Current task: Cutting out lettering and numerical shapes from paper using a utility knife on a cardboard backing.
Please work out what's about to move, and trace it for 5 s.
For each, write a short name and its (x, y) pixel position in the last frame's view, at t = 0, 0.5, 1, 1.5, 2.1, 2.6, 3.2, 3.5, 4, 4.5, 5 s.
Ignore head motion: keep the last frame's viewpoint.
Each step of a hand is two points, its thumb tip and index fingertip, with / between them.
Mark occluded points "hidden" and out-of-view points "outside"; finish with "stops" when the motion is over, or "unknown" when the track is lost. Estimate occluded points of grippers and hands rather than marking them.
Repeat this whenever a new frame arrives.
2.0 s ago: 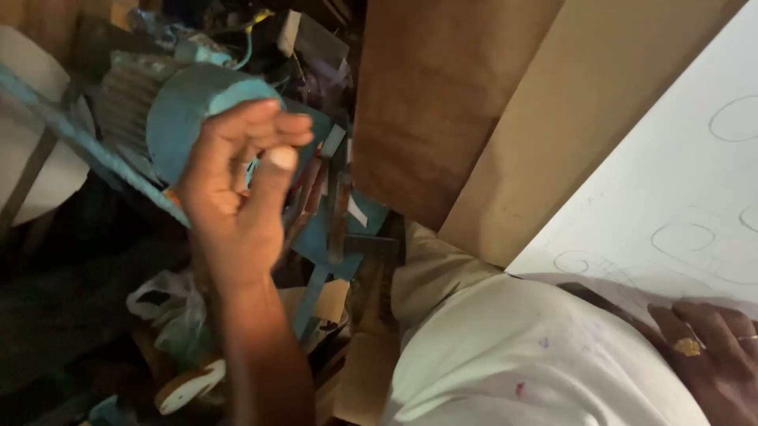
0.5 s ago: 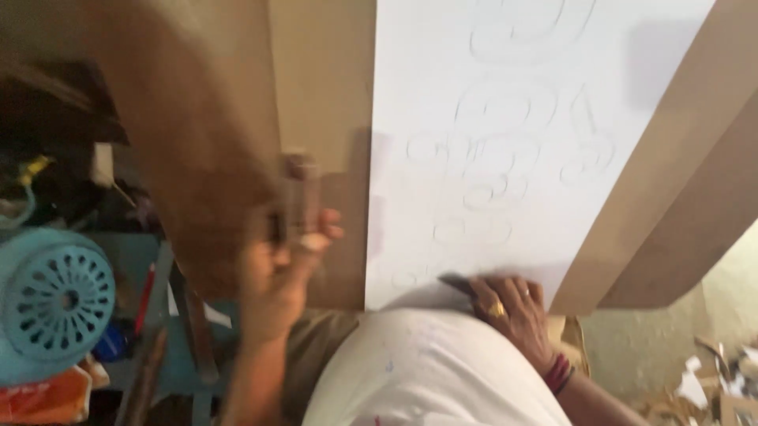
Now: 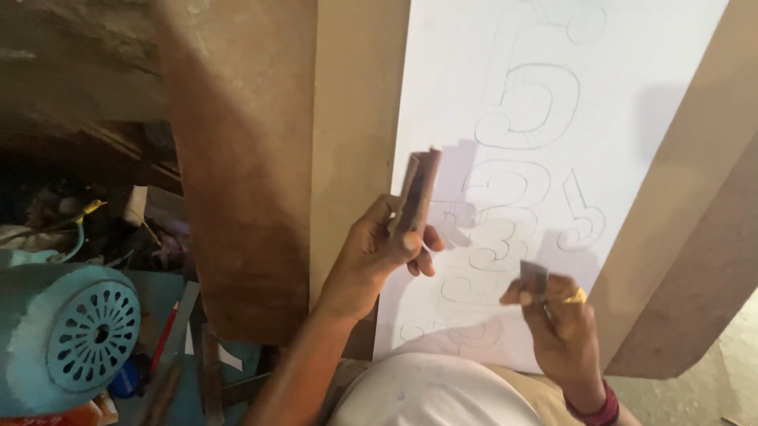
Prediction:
utility knife with dark handle: (534, 280) (476, 244) (515, 204) (510, 174) (478, 135) (422, 130) (408, 170) (409, 164) (423, 108) (412, 171) (425, 124)
folded brown sandpaper: (416, 199) (415, 236) (423, 235) (412, 234) (332, 121) (305, 118) (311, 105) (318, 113) (305, 116) (313, 107) (320, 123)
left hand: (411, 236)/(416, 219) (415, 245)/(414, 219) (406, 228)/(411, 194) (410, 282)/(387, 261) (346, 118)/(315, 103) (357, 131)/(317, 92) (352, 125)/(311, 89) (352, 127)/(315, 96) (358, 142)/(315, 110) (357, 138)/(314, 102) (354, 142)/(310, 106)
right hand: (521, 295)/(520, 281) (456, 243)/(443, 207) (468, 207)/(456, 174) (458, 187)/(442, 192) (486, 146)/(474, 111) (427, 162)/(411, 129) (418, 171)/(414, 156) (428, 172)/(414, 158) (438, 150)/(425, 132) (414, 166)/(433, 160) (438, 149)/(427, 132)

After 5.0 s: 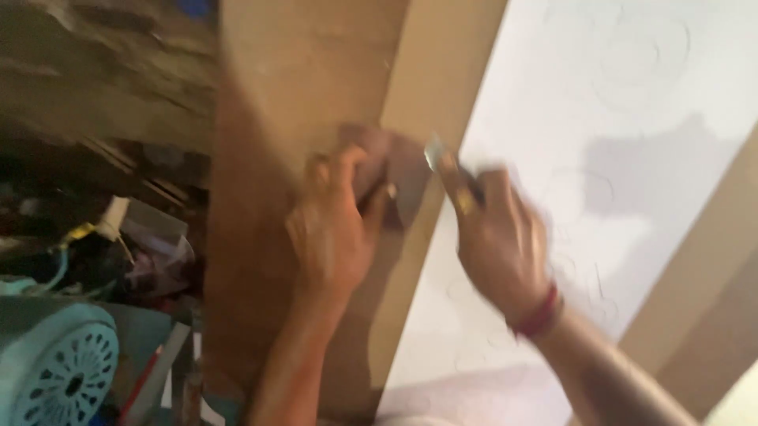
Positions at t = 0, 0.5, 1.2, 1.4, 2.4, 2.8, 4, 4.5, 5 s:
utility knife with dark handle: (459, 175) (471, 186) (444, 227) (449, 159) (452, 189) (443, 218) (455, 235) (446, 164) (446, 185)
folded brown sandpaper: (385, 174) (379, 180) (401, 176) (382, 168) (399, 168) (402, 169) (387, 172) (386, 170) (396, 168)
left hand: (389, 183)/(353, 147) (387, 197)/(349, 162) (396, 184)/(406, 139) (394, 191)/(404, 147) (393, 177)/(399, 133) (397, 179)/(405, 134) (384, 178)/(386, 133) (389, 184)/(392, 145) (383, 179)/(394, 143)
right hand: (470, 199)/(460, 182) (468, 209)/(457, 179) (442, 219)/(461, 225) (445, 190)/(453, 184) (458, 205)/(448, 191) (456, 228)/(441, 210) (455, 250)/(437, 214) (464, 172)/(439, 150) (455, 183)/(463, 168)

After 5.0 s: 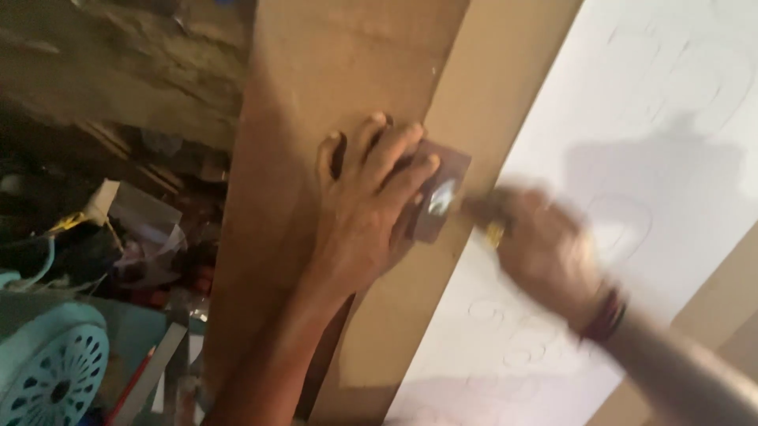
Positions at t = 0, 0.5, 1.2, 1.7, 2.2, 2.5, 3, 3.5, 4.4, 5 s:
utility knife with dark handle: (474, 208) (465, 251) (487, 178) (473, 235) (476, 211) (475, 212) (487, 159) (464, 211) (459, 209) (488, 194)
folded brown sandpaper: (428, 189) (430, 195) (420, 185) (431, 187) (425, 191) (423, 193) (413, 177) (423, 179) (415, 185) (429, 191)
right hand: (483, 207)/(493, 193) (472, 239)/(475, 225) (486, 191)/(485, 180) (479, 215)/(491, 207) (479, 221)/(492, 210) (485, 221)/(489, 208) (474, 193)/(488, 179) (484, 206)/(464, 196) (480, 206)/(483, 195) (491, 199)/(496, 192)

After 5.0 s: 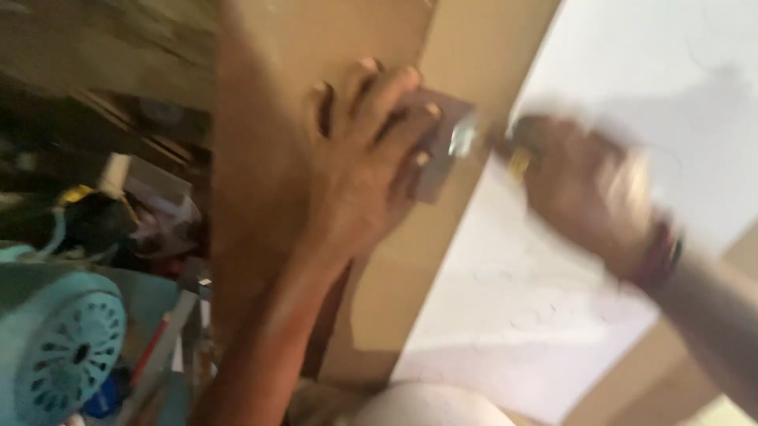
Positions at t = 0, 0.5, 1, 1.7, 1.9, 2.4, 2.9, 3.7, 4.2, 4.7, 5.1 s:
utility knife with dark handle: (497, 142) (469, 209) (493, 143) (454, 198) (503, 111) (559, 141) (541, 227) (482, 149) (464, 189) (498, 134) (473, 186)
folded brown sandpaper: (431, 142) (435, 149) (419, 142) (417, 146) (411, 145) (413, 177) (421, 199) (437, 135) (431, 122) (434, 126) (436, 145)
left hand: (423, 160)/(432, 122) (431, 160)/(438, 124) (413, 154)/(415, 107) (414, 157)/(419, 112) (413, 156)/(421, 117) (416, 178)/(422, 144) (420, 201)/(419, 158) (430, 136)/(441, 98) (428, 135)/(437, 89) (431, 137)/(441, 95) (428, 145)/(438, 107)
right hand: (501, 147)/(507, 139) (487, 197)/(481, 183) (498, 155)/(509, 144) (467, 184)/(455, 178) (510, 151)/(503, 143) (561, 161)/(548, 119) (557, 199)/(531, 209) (473, 163)/(477, 119) (459, 186)/(473, 179) (489, 149)/(501, 142) (479, 184)/(495, 178)

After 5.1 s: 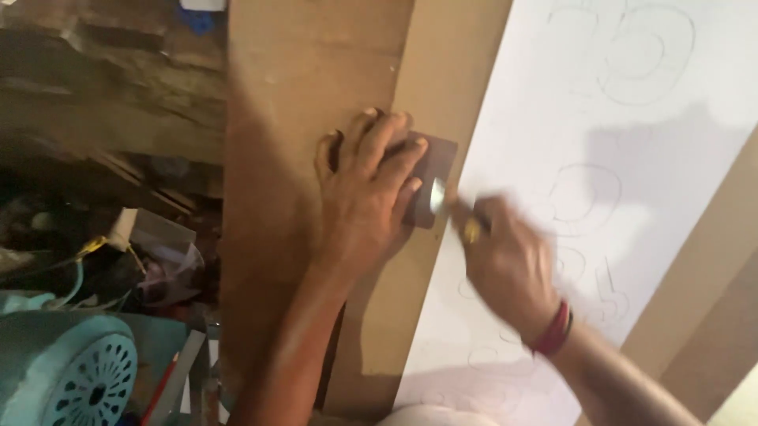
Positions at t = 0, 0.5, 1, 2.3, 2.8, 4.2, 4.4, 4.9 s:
utility knife with dark handle: (462, 209) (505, 266) (507, 276) (512, 305) (512, 306) (531, 320) (531, 320) (529, 306)
folded brown sandpaper: (419, 179) (382, 328) (458, 377) (449, 370) (449, 370) (454, 369) (442, 350) (403, 304)
left hand: (416, 176)/(421, 143) (385, 318)/(368, 288) (459, 390)/(453, 384) (478, 285)/(487, 295) (475, 281)/(489, 296) (454, 358)/(449, 356) (445, 334)/(439, 336) (388, 279)/(378, 273)
right hand: (467, 208)/(482, 200) (488, 279)/(499, 244) (495, 282)/(505, 254) (504, 322)/(511, 290) (501, 325)/(508, 292) (547, 300)/(526, 293) (550, 301)/(533, 292) (535, 309)/(528, 286)

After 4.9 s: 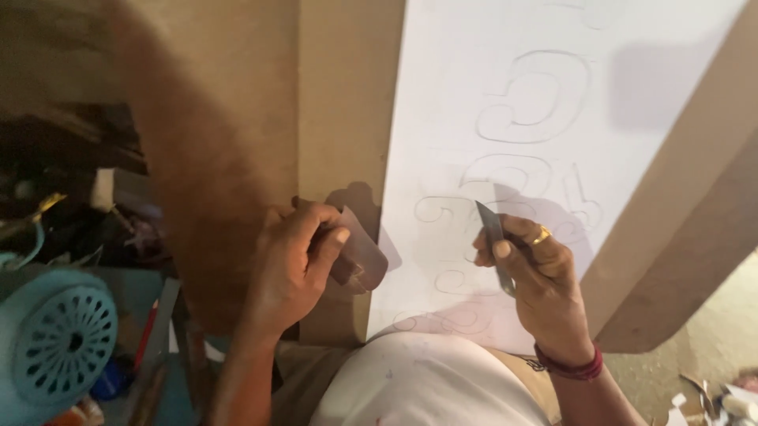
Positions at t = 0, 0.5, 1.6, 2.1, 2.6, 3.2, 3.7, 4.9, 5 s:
utility knife with dark handle: (496, 245) (472, 230) (387, 119) (389, 178) (559, 199) (461, 241) (449, 250) (605, 228) (599, 237)
folded brown sandpaper: (353, 251) (318, 184) (300, 159) (289, 170) (125, 370) hidden hidden hidden hidden
long white paper sheet with pencilled lettering: (539, 118) (539, 118) (539, 118) (539, 118) (539, 118) (539, 118) (539, 118) (517, 110) (515, 115)
left hand: (346, 229)/(336, 224) (353, 129)/(348, 126) (329, 101)/(317, 83) (324, 106)/(306, 65) (119, 344)/(103, 338) (148, 322)/(137, 305) (150, 303)/(127, 291) (373, 210)/(347, 162) (388, 219)/(367, 179)
right hand: (503, 247)/(495, 224) (468, 256)/(469, 220) (388, 147)/(388, 129) (406, 197)/(405, 193) (538, 196)/(555, 196) (457, 251)/(463, 213) (443, 265)/(444, 218) (619, 249)/(624, 211) (610, 257)/(619, 215)

